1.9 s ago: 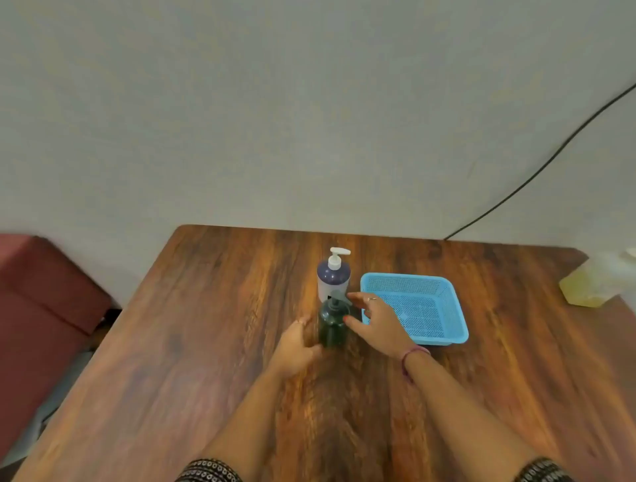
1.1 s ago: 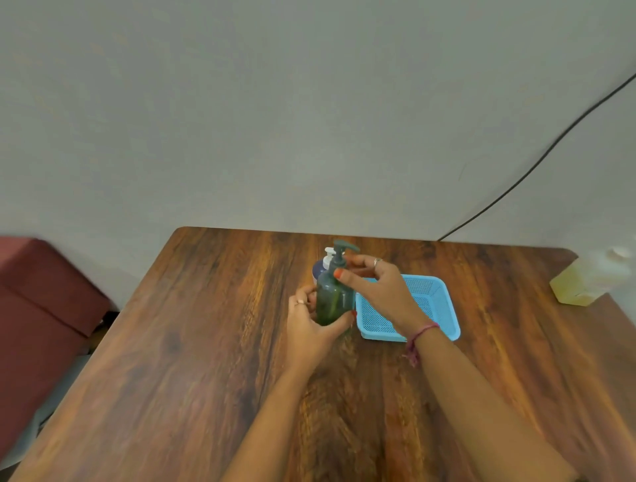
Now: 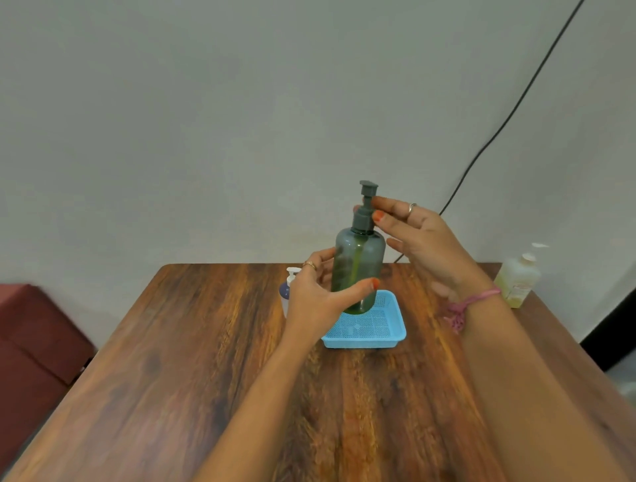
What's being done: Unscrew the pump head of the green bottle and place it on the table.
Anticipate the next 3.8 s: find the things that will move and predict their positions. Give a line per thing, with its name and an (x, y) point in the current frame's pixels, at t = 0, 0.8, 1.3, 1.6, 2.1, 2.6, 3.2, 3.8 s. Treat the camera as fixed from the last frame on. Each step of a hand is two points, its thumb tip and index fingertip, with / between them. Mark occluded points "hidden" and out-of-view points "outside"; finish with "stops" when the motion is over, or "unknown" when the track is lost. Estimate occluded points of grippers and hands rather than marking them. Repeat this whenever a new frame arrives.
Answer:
green translucent bottle: (358, 268) (359, 268) (355, 268) (353, 271) (349, 276) (345, 282) (327, 304) (313, 316)
dark green pump head with yellow tube: (365, 211) (368, 209) (362, 208) (360, 212) (359, 216) (359, 226) (369, 225) (374, 223)
left hand: (373, 285)/(343, 252) (375, 284)/(342, 250) (370, 285)/(338, 252) (368, 289)/(338, 254) (365, 293)/(334, 258) (362, 301)/(331, 264) (343, 328)/(314, 291) (330, 340)/(302, 302)
right hand: (372, 215)/(363, 201) (376, 208)/(374, 186) (366, 212)/(369, 189) (363, 220)/(368, 192) (351, 221)/(360, 191) (341, 240)/(363, 190) (361, 231)/(379, 184) (370, 223)/(393, 181)

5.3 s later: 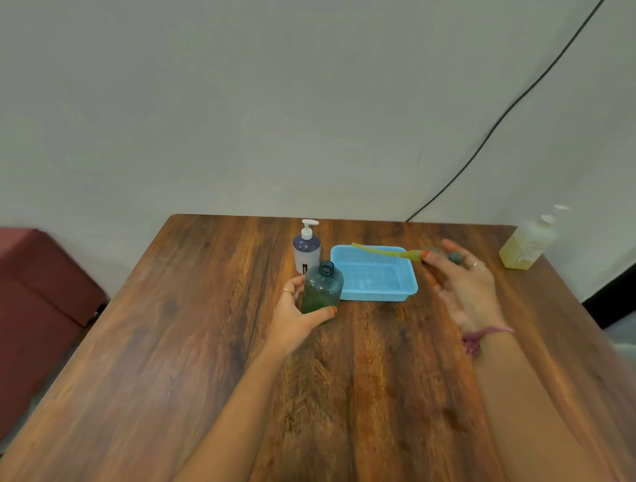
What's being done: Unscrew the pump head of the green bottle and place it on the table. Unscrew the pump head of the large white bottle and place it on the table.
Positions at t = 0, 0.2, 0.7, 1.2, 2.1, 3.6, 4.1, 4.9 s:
green translucent bottle: (322, 289) (323, 298) (335, 310) (337, 311) (337, 317) (342, 323) stops
dark green pump head with yellow tube: (417, 255) (404, 289) (382, 335) (367, 344) (363, 349) hidden (360, 334) (360, 334)
left hand: (335, 311)/(312, 276) (334, 321)/(314, 290) (348, 328)/(325, 303) (348, 328)/(325, 304) (350, 333)/(322, 310) (462, 245)/(452, 227) (542, 244)/(509, 219) (535, 251)/(516, 230)
right hand: (424, 251)/(439, 238) (414, 291)/(426, 291) (384, 345)/(384, 344) (374, 343)/(373, 354) (372, 347)/(374, 354) (536, 257)/(536, 255) (560, 221)/(569, 218) (537, 221)/(543, 217)

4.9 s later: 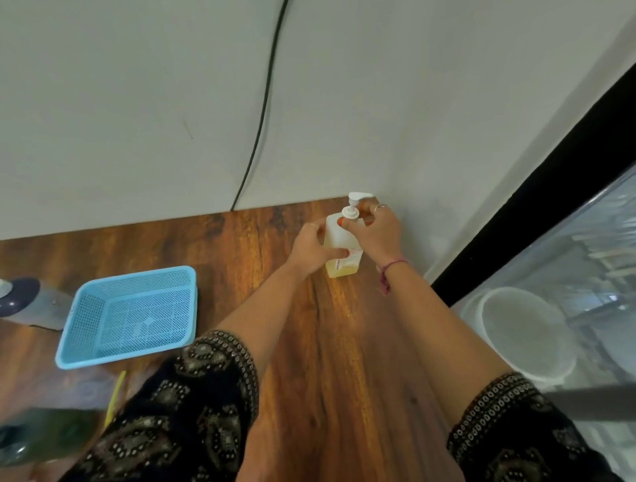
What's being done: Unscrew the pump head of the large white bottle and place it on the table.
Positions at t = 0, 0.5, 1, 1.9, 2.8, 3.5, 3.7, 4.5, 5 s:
large white bottle: (344, 245) (212, 303) outside outside outside outside outside outside outside
white pump head with clear tube: (352, 209) (176, 233) outside outside outside outside outside outside outside
left hand: (348, 255)/(334, 225) (214, 314)/(186, 264) outside outside outside outside outside outside outside
right hand: (340, 218)/(352, 209) (166, 260)/(185, 233) outside outside outside outside outside outside unknown

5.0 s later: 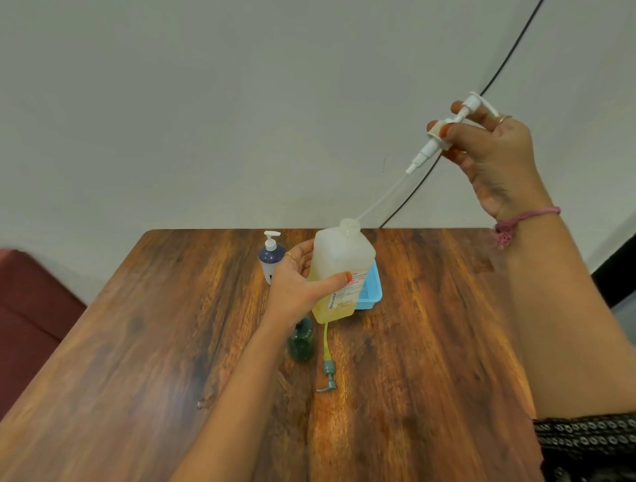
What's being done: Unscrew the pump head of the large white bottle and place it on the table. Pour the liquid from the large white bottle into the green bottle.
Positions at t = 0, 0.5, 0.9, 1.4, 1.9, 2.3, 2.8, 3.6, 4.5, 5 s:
green translucent bottle: (301, 340) (301, 340) (301, 340) (301, 340) (301, 340) (301, 340) (301, 340) (301, 340) (298, 331) (299, 264)
large white bottle: (341, 272) (335, 276) (334, 279) (338, 281) (356, 300) (374, 324) (368, 326) (367, 327) (366, 328) (362, 275)
white pump head with clear tube: (431, 145) (438, 141) (438, 148) (442, 159) (456, 251) (428, 344) (399, 366) (390, 368) stops
left hand: (354, 278)/(320, 243) (345, 283)/(315, 249) (342, 286)/(314, 252) (348, 290)/(320, 252) (363, 314)/(344, 274) (376, 341)/(365, 304) (363, 344)/(357, 308) (335, 389)/(329, 367) (314, 347)/(287, 323) (310, 282)/(287, 250)
right hand: (438, 125)/(453, 109) (449, 121)/(458, 109) (449, 129)/(457, 118) (451, 142)/(464, 120) (473, 254)/(473, 251) (433, 354)/(433, 357) (399, 371)/(404, 375) (389, 348)/(398, 323) (362, 340)/(371, 306) (355, 281)/(366, 250)

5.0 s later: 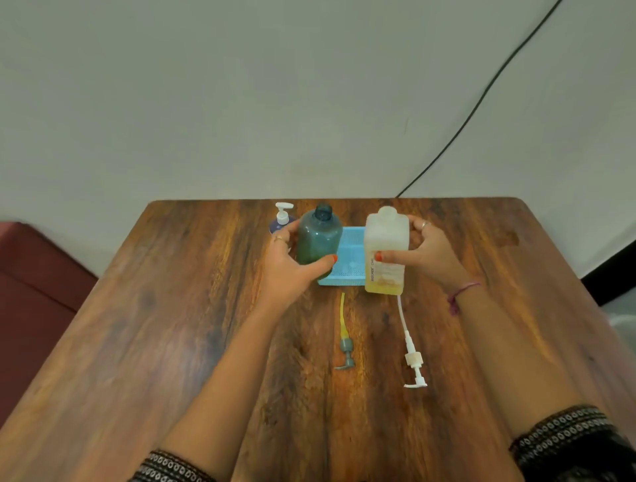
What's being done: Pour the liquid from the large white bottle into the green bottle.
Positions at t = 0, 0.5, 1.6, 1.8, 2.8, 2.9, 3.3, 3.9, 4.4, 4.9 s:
green translucent bottle: (319, 241) (321, 176) (311, 158) stops
large white bottle: (386, 251) (403, 154) (408, 84) (406, 81) (393, 73) (392, 74) (388, 73) stops
left hand: (331, 260)/(305, 226) (336, 196)/(300, 146) (337, 182)/(287, 126) (337, 182)/(285, 127) (341, 176)/(293, 125) stops
right hand: (380, 259)/(391, 224) (392, 165)/(392, 105) (393, 116)/(363, 32) (388, 117)/(356, 34) (387, 109)/(353, 33) (385, 112)/(351, 36) stops

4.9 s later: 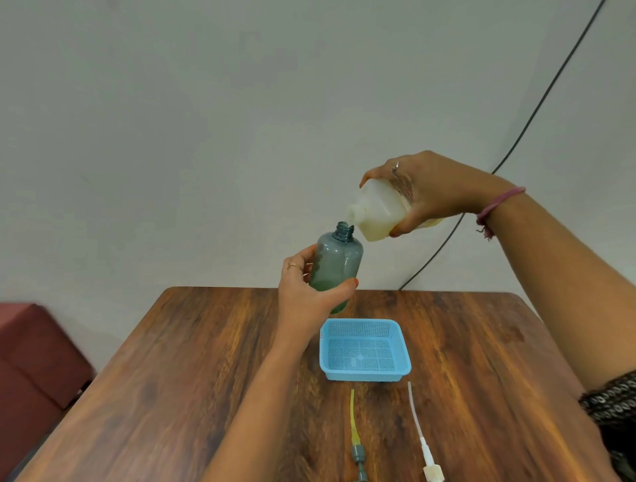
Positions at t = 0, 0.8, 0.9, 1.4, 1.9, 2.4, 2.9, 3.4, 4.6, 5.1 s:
left hand: (358, 282)/(319, 244) (358, 282)/(319, 245) (359, 283)/(321, 247) (359, 284)/(322, 249) (359, 286)/(319, 249) (360, 286)/(321, 250) (360, 287)/(323, 252) (361, 288)/(324, 251) (365, 287)/(330, 254) (366, 290)/(330, 254)

